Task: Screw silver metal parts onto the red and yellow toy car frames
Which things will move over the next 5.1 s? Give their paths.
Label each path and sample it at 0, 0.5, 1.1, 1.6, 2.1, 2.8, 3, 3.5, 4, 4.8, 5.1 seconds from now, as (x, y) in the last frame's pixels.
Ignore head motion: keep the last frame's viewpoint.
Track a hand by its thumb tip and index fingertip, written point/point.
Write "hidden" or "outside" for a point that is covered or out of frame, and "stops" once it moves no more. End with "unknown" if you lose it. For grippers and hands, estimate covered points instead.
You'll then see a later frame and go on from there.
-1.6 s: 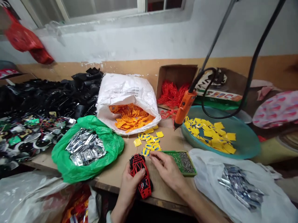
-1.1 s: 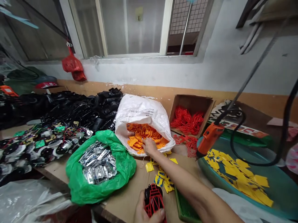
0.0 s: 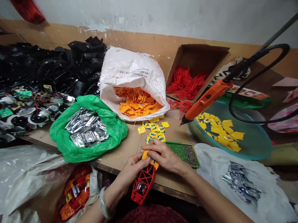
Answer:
red and black toy car frame: (144, 180) (146, 192) (140, 178) (153, 170) (159, 167) (159, 168) (159, 168) (160, 169) (160, 169) (156, 169) (156, 168)
orange car hood panel with blue print: (150, 159) (155, 166) (142, 153) (153, 149) (158, 148) (159, 148) (159, 148) (159, 149) (160, 148) (155, 149) (155, 149)
orange electric screwdriver: (207, 100) (207, 100) (207, 100) (208, 108) (219, 132) (213, 130) (216, 128) (222, 125) (216, 129) (209, 134) (207, 134)
left hand: (152, 158)/(153, 159) (153, 165)/(156, 180) (142, 156)/(143, 157) (156, 152)/(155, 153) (161, 150)/(159, 151) (160, 150)/(159, 152) (161, 150)/(160, 152) (162, 151)/(161, 151) (163, 151)/(161, 150) (158, 151)/(156, 152) (159, 151)/(157, 151)
right hand: (148, 150)/(141, 149) (153, 164)/(151, 165) (183, 141)/(184, 140) (188, 119)/(194, 112) (190, 132)/(193, 130) (187, 130)/(190, 129) (190, 128)/(193, 126) (189, 130)/(189, 127) (181, 135)/(182, 133) (181, 135)/(181, 132) (180, 136)/(179, 132)

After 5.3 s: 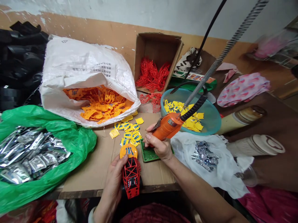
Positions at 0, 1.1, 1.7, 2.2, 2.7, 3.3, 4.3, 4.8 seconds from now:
orange electric screwdriver: (167, 128) (167, 119) (156, 123) (174, 117) (169, 119) (166, 121) (150, 127) (148, 134)
right hand: (147, 134)/(148, 130) (144, 128)/(144, 123) (135, 133)/(138, 129) (150, 123)/(152, 120) (151, 124)/(152, 121) (149, 125)/(152, 122) (137, 135)/(138, 132) (132, 143)/(135, 137)

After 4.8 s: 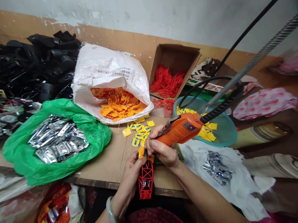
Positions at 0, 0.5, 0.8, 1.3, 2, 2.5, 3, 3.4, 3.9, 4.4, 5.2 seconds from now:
red and black toy car frame: (146, 175) (139, 172) (126, 173) (116, 181) (115, 174) (124, 161) (125, 160) (126, 163) (124, 164) (123, 160) (127, 151)
orange car hood panel with blue print: (144, 154) (136, 151) (122, 152) (109, 158) (108, 154) (119, 144) (120, 145) (124, 147) (121, 148) (120, 145) (125, 137)
orange electric screwdriver: (180, 131) (189, 118) (182, 104) stops
yellow car roof panel with blue print: hidden hidden hidden hidden hidden (132, 147) (129, 161) (132, 166) (130, 168) (131, 165) (137, 148)
left hand: (148, 155)/(146, 151) (141, 157)/(140, 153) (124, 163)/(126, 158) (113, 171)/(115, 160) (113, 169)/(115, 155) (129, 153)/(123, 146) (131, 158)/(124, 146) (134, 162)/(126, 148) (132, 164)/(123, 149) (131, 163)/(122, 147) (132, 152)/(128, 142)
right hand: (151, 141)/(153, 136) (166, 124)/(167, 120) (175, 129)/(185, 120) (136, 146)/(135, 137) (139, 134)/(136, 137) (133, 145)/(131, 143) (133, 165)/(126, 161) (136, 169)/(128, 170) (134, 172)/(135, 175) (130, 179)/(128, 162) (135, 152)/(134, 144)

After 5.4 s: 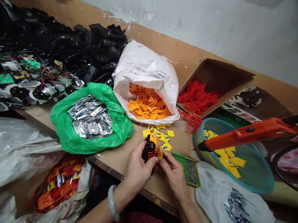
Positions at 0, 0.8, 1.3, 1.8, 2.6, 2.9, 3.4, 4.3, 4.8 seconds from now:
red and black toy car frame: (150, 153) (150, 154) (150, 154) (149, 155) (146, 156) (151, 162) (154, 168) (162, 168) (160, 169)
orange car hood panel with blue print: (153, 137) (152, 138) (152, 138) (151, 138) (145, 142) (151, 145) (155, 151) (161, 151) (160, 152)
orange electric screwdriver: (242, 135) (242, 135) (242, 135) (242, 135) (242, 135) (242, 135) (272, 150) (247, 159) (242, 157)
yellow car roof panel with blue print: (160, 152) (157, 153) (158, 154) (156, 154) (152, 156) (154, 163) (157, 170) (165, 170) (163, 170)
left hand: (156, 157)/(155, 145) (156, 157)/(154, 147) (156, 157)/(155, 147) (155, 158)/(154, 149) (157, 158)/(147, 146) (158, 162)/(152, 149) (160, 170)/(153, 155) (170, 170)/(161, 156) (168, 170)/(159, 156)
right hand: (160, 157)/(158, 148) (158, 158)/(156, 149) (158, 159)/(156, 151) (157, 159)/(156, 152) (149, 164)/(151, 153) (199, 145)/(219, 140) (212, 149)/(224, 144) (203, 148)/(205, 146) (201, 148)/(202, 146)

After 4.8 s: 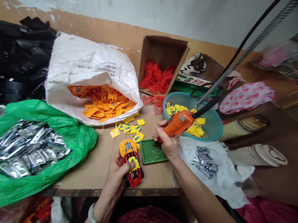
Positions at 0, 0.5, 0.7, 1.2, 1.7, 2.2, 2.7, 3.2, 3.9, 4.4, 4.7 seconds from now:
orange car hood panel with blue print: (128, 147) (126, 147) (126, 147) (126, 148) (126, 148) (127, 149) (123, 147) (120, 146) stops
orange electric screwdriver: (177, 125) hidden hidden (151, 139) (147, 143) (161, 142) (182, 145) (180, 144) (178, 147) (179, 147) hidden
yellow car roof panel with blue print: (134, 164) (132, 165) (132, 164) (133, 163) (133, 163) (134, 165) (131, 160) stops
left hand: (136, 162)/(130, 151) (134, 162)/(129, 152) (134, 161)/(129, 152) (134, 161)/(129, 151) (134, 162)/(129, 150) (135, 162)/(128, 151) (131, 158)/(128, 150) (132, 158)/(126, 149) (129, 158)/(125, 151) (130, 158)/(126, 149) (131, 158)/(126, 148)
right hand: (157, 128)/(160, 125) (163, 128)/(163, 124) (154, 135)/(153, 129) (143, 140)/(144, 133) (139, 144)/(141, 138) (148, 143)/(148, 135) (161, 144)/(162, 138) (158, 144)/(160, 138) (158, 144)/(161, 139) (158, 145)/(160, 140) (167, 137)/(166, 131)

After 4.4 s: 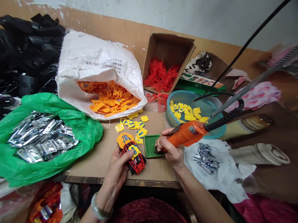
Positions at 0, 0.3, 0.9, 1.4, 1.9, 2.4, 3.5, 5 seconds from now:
orange electric screwdriver: (185, 135) (204, 124) (187, 123) (187, 127) (187, 134) (186, 136) (187, 126) (183, 84)
right hand: (162, 138)/(164, 134) (172, 130)/(171, 125) (158, 132)/(157, 127) (154, 137)/(155, 133) (164, 138)/(165, 133) (163, 139)/(165, 135) (154, 136)/(154, 130) (207, 153)/(202, 149)

